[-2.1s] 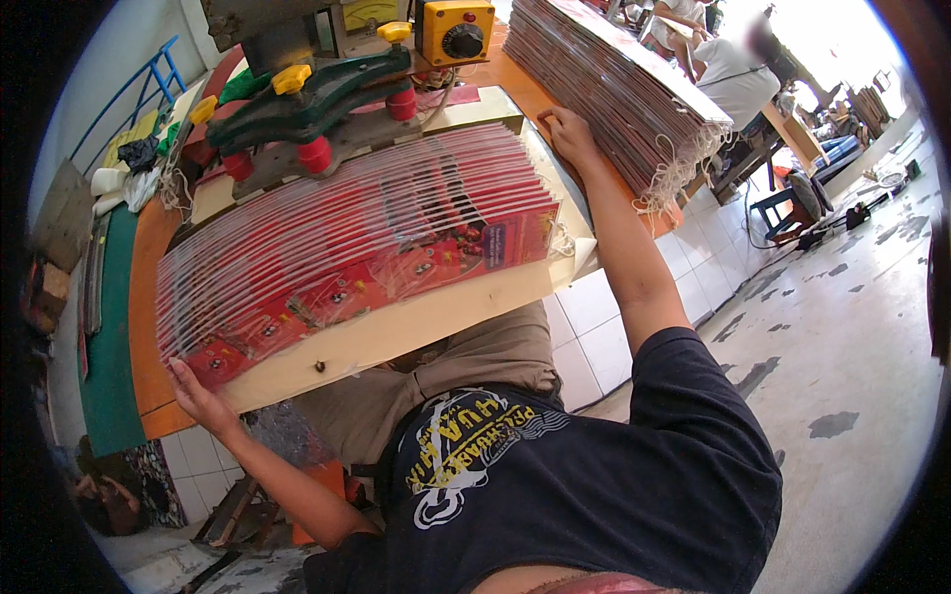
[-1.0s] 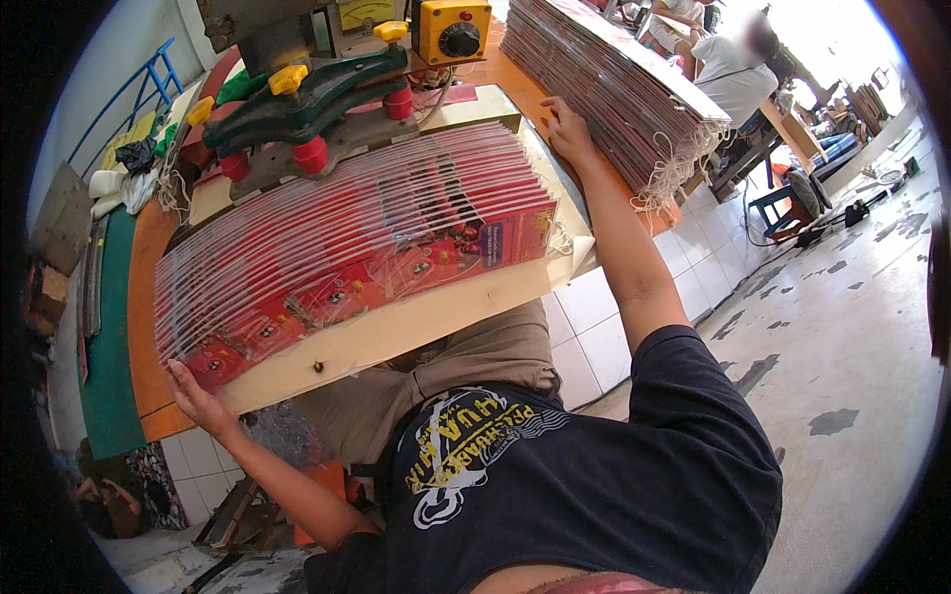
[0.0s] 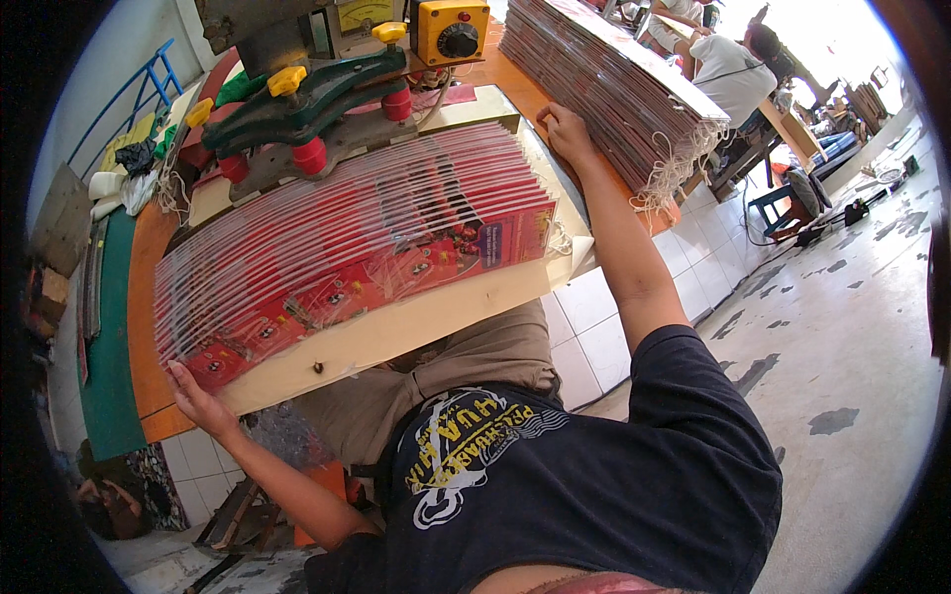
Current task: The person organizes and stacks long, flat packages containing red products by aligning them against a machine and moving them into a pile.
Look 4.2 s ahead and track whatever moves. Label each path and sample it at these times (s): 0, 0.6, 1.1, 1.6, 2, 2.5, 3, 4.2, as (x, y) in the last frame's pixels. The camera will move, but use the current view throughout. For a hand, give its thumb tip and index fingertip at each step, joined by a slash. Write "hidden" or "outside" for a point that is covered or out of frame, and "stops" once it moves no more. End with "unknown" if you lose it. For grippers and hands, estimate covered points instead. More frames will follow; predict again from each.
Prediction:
left hand: (173, 367)/(172, 350) (172, 367)/(175, 350) (170, 368)/(170, 354) (177, 376)/(169, 374) (168, 384)/(171, 372) (161, 403)/(165, 379) (153, 399)/(159, 383) (167, 392)/(178, 353)
right hand: (552, 118)/(543, 116) (552, 118)/(542, 111) (549, 121)/(543, 115) (549, 126)/(545, 118) (518, 91)/(515, 88) (505, 92)/(504, 91) (499, 95)/(502, 92) (512, 87)/(512, 84)

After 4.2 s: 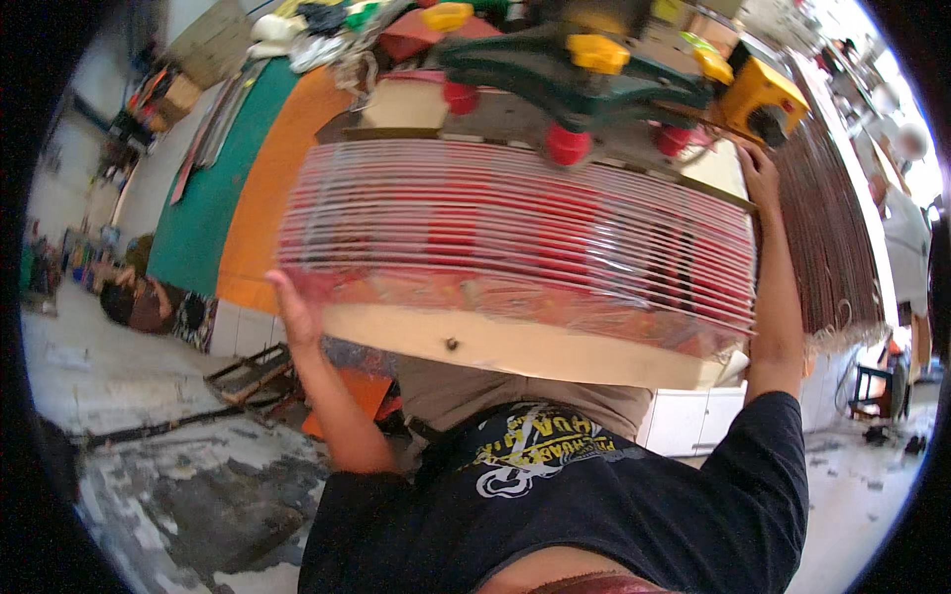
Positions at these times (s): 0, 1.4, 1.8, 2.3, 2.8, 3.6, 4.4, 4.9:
left hand: (262, 277)/(291, 240) (253, 283)/(277, 256) (249, 276)/(276, 251) (243, 276)/(270, 249) (244, 277)/(261, 258) (243, 277)/(268, 250) (243, 277)/(265, 252) (243, 277)/(260, 257)
right hand: (737, 149)/(736, 144) (728, 145)/(727, 145) (729, 149)/(730, 150) (738, 150)/(743, 136) (728, 154)/(716, 148) (731, 157)/(715, 152) (730, 154)/(718, 150) (737, 151)/(732, 140)

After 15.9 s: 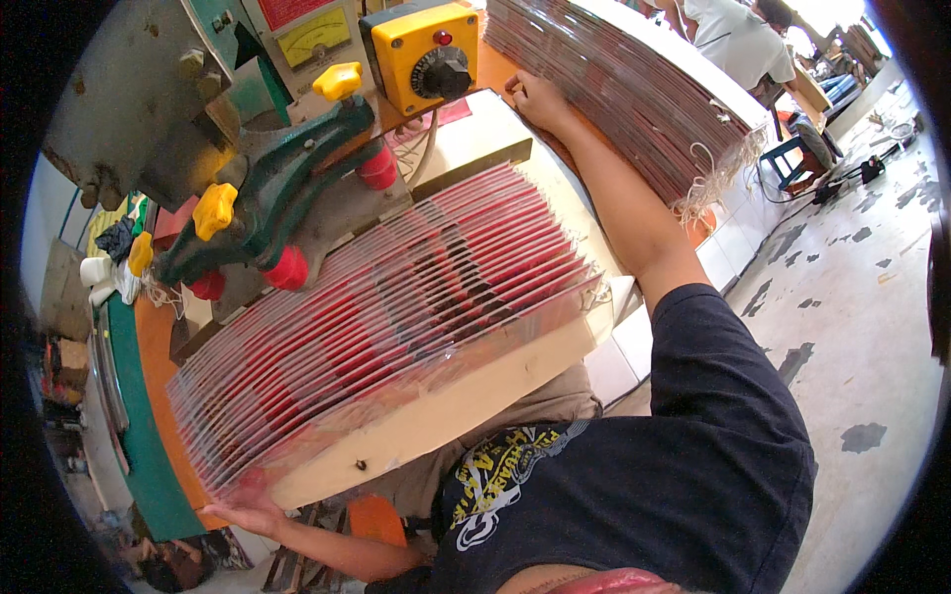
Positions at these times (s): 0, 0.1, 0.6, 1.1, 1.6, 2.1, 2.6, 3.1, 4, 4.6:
bundle of long flat red packages: (379, 328) (379, 328) (379, 328) (379, 328) (372, 324) (366, 323) (370, 321) (368, 330) (380, 335) (380, 356)
left hand: (204, 508)/(208, 471) (206, 510)/(210, 475) (206, 494)/(214, 462) (182, 486)/(195, 452) (181, 481)/(194, 445) (176, 476)/(190, 438) (172, 466)/(187, 427) (165, 462)/(179, 422) (162, 472)/(180, 423) (177, 489)/(196, 440)
right hand: (517, 91)/(512, 86) (515, 91)/(510, 86) (500, 97)/(498, 86) (582, 122)/(563, 122) (615, 218)/(542, 208) (593, 229)/(533, 212) (595, 195)/(521, 183) (598, 187)/(516, 186) (610, 203)/(531, 198) (627, 213)/(534, 206)

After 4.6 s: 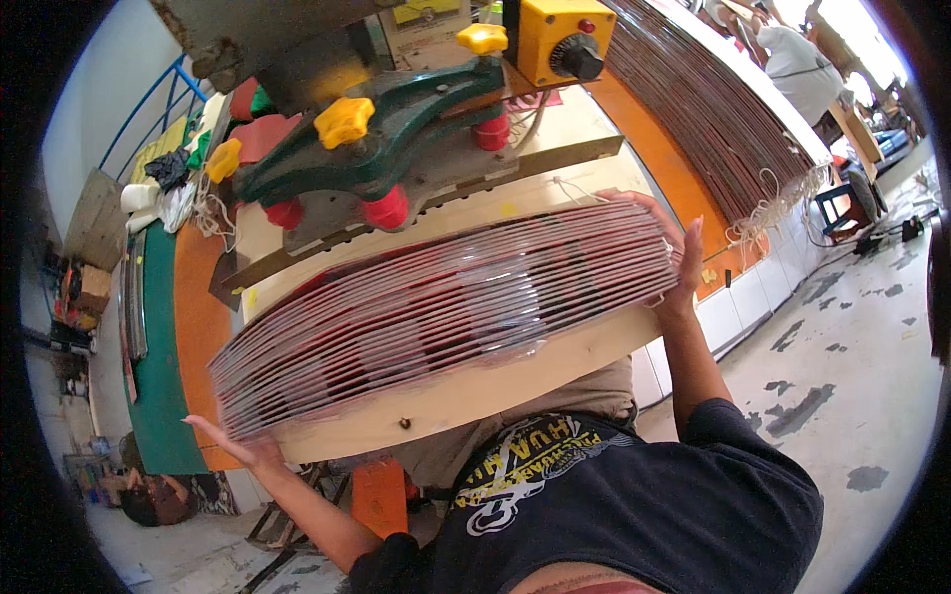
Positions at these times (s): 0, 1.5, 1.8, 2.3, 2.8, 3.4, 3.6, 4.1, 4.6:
bundle of long flat red packages: (443, 316) (443, 307) (449, 306) (454, 308) (455, 300) (440, 294) (434, 287) (426, 279) (427, 277)
left hand: (190, 421)/(221, 375) (197, 407)/(220, 366) (203, 405)/(213, 370) (197, 403)/(218, 366) (194, 402)/(215, 365) (194, 402)/(221, 359) (191, 391)/(222, 351) (187, 352)/(221, 317) (186, 362)/(215, 324)
right hand: (707, 217)/(622, 197) (707, 221)/(618, 200) (730, 272)/(637, 187) (691, 429)/(680, 246) (644, 346)/(681, 195) (630, 296)/(610, 171) (633, 287)/(613, 190) (628, 285)/(617, 199) (618, 265)/(606, 171)

